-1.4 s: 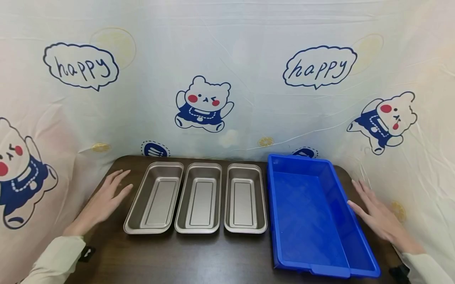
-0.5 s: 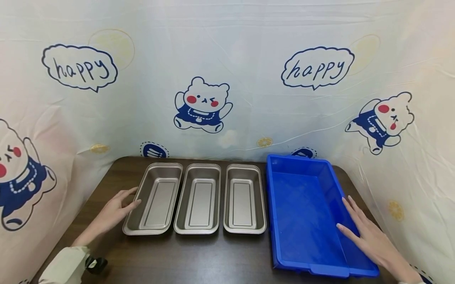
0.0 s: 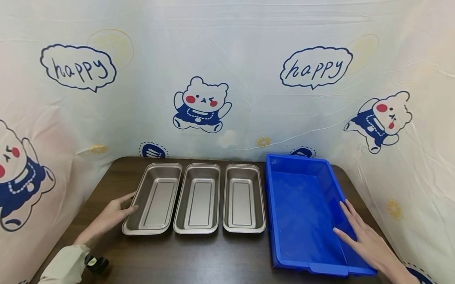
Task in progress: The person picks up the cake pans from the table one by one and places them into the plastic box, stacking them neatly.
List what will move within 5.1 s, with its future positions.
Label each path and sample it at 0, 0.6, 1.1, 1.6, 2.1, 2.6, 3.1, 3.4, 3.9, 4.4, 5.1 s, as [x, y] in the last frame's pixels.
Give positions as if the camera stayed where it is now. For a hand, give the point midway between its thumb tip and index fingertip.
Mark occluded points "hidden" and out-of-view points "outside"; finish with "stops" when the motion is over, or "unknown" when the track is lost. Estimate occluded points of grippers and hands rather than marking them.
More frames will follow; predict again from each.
metal loaf cake pan: [153, 199] [153, 199] [149, 186] [180, 183] [226, 185] [275, 191] [309, 194] [313, 195] [316, 197] [316, 204] [318, 204]
left hand: [130, 199] [128, 198] [122, 187] [153, 183] [199, 182] [245, 186] [279, 188] [288, 191] [295, 201] [296, 204] [294, 207]

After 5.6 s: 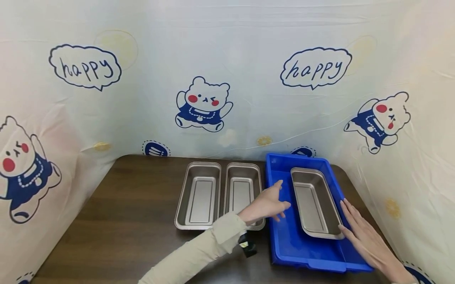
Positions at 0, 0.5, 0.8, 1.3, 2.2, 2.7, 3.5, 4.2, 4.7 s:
metal loaf cake pan: [200, 196] [200, 196] [200, 196] [200, 196] [199, 196] [199, 196] [203, 189] [231, 179] [269, 180]
left hand: [279, 192] [231, 182] [197, 183] [172, 188] [176, 194] [176, 193] [179, 187] [206, 175] [240, 174]

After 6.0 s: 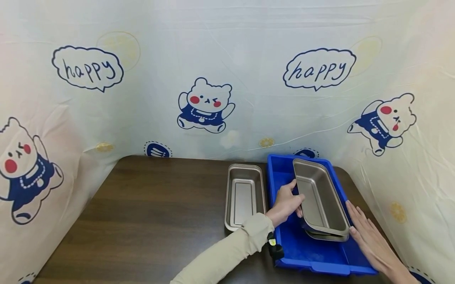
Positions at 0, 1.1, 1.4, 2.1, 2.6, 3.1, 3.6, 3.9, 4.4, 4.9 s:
left hand: [294, 189] [295, 194] [294, 194] [291, 186] [270, 179] [252, 179] [231, 183] [222, 187] [217, 192] [222, 197]

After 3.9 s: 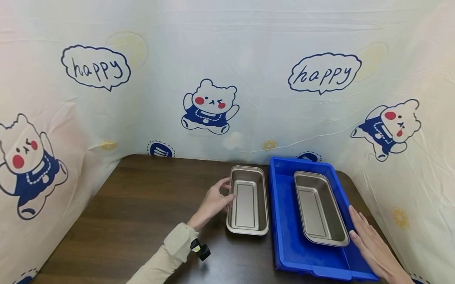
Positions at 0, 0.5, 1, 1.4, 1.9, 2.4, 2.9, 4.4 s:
metal loaf cake pan: [247, 200] [247, 200] [247, 200] [248, 201] [249, 200] [255, 190] [275, 184] [325, 198]
left hand: [225, 188] [219, 193] [224, 198] [224, 199] [224, 198] [229, 186] [248, 177] [298, 193]

